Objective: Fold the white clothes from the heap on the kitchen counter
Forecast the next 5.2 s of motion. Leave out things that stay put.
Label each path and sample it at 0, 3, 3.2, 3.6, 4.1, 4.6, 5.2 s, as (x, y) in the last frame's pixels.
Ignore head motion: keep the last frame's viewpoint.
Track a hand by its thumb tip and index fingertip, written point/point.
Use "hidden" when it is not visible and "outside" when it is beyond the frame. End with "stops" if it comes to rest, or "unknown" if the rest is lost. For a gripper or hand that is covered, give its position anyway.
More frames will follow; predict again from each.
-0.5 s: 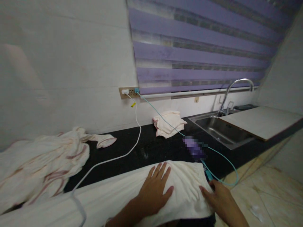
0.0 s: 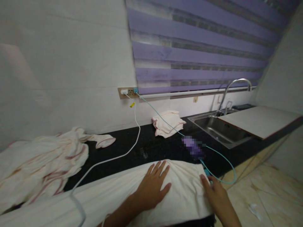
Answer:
white garment with pink trim: (129, 194) (117, 184) (122, 190) (122, 192) (117, 181) (117, 182) (119, 183)
right hand: (202, 177)/(201, 179) (133, 181)/(133, 166) (135, 185)/(134, 168) (126, 190)/(128, 181) (157, 154)/(155, 153) (157, 157)/(157, 150) (167, 155)/(166, 148)

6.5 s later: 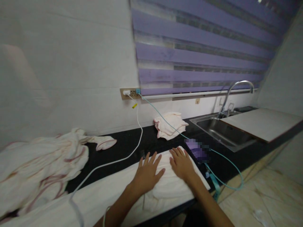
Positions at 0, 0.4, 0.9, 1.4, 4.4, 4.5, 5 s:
white garment with pink trim: (121, 188) (118, 188) (116, 189) (120, 188) (126, 189) (122, 187) (117, 183)
left hand: (164, 169)/(162, 156) (165, 175)/(161, 157) (166, 174)/(163, 157) (168, 175)/(164, 158) unknown
right hand: (171, 158)/(170, 151) (172, 159)/(171, 149) (174, 159)/(173, 147) (185, 161)/(187, 156) (161, 154)/(159, 154) (160, 155)/(158, 155) (145, 174)/(146, 165)

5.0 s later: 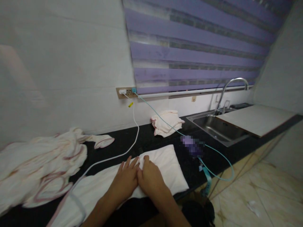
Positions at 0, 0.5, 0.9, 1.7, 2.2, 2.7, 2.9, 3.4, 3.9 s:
white garment with pink trim: (114, 180) (119, 181) (124, 178) (121, 179) (124, 178) (145, 179) (145, 179) (145, 183) (147, 179)
left hand: (135, 174)/(140, 164) (163, 163)/(166, 155) (158, 182)/(164, 167) (159, 176)/(159, 161) (159, 173)/(160, 157) (153, 171)/(151, 158) (152, 174)/(152, 163) (157, 161)/(153, 165) (151, 156)/(149, 148)
right hand: (140, 170)/(142, 162) (173, 160)/(169, 158) (177, 161)/(179, 166) (166, 165)/(171, 164) (175, 162)/(176, 157) (178, 155)/(181, 153) (179, 154)/(182, 153) (179, 158)/(182, 158) (182, 159)/(184, 159)

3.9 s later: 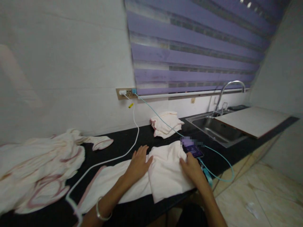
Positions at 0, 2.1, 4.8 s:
white garment with pink trim: (148, 180) (141, 176) (152, 174)
right hand: (182, 160)/(184, 160) (182, 158)/(184, 157) (144, 168)/(147, 160)

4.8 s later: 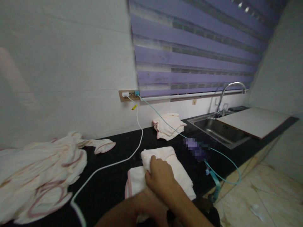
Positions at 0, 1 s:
white garment with pink trim: (159, 177) (152, 180)
right hand: (151, 171)/(153, 163) (128, 187)/(129, 177)

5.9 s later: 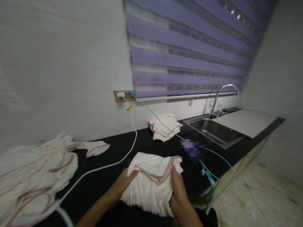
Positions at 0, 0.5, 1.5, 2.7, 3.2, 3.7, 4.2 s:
white garment with pink trim: (151, 184) (145, 194) (140, 198) (142, 195) (140, 194) (135, 194) (139, 168)
left hand: (139, 169)/(141, 165) (138, 168)/(147, 173) (138, 172)/(146, 180) (128, 180)/(131, 170) (119, 189)/(126, 173) (120, 178)/(125, 167) (118, 156)/(124, 155)
right hand: (168, 162)/(165, 161) (167, 169)/(164, 169) (166, 170)/(166, 176) (174, 189)/(176, 181) (148, 172)/(145, 156) (143, 180)/(136, 173) (148, 154)/(150, 148)

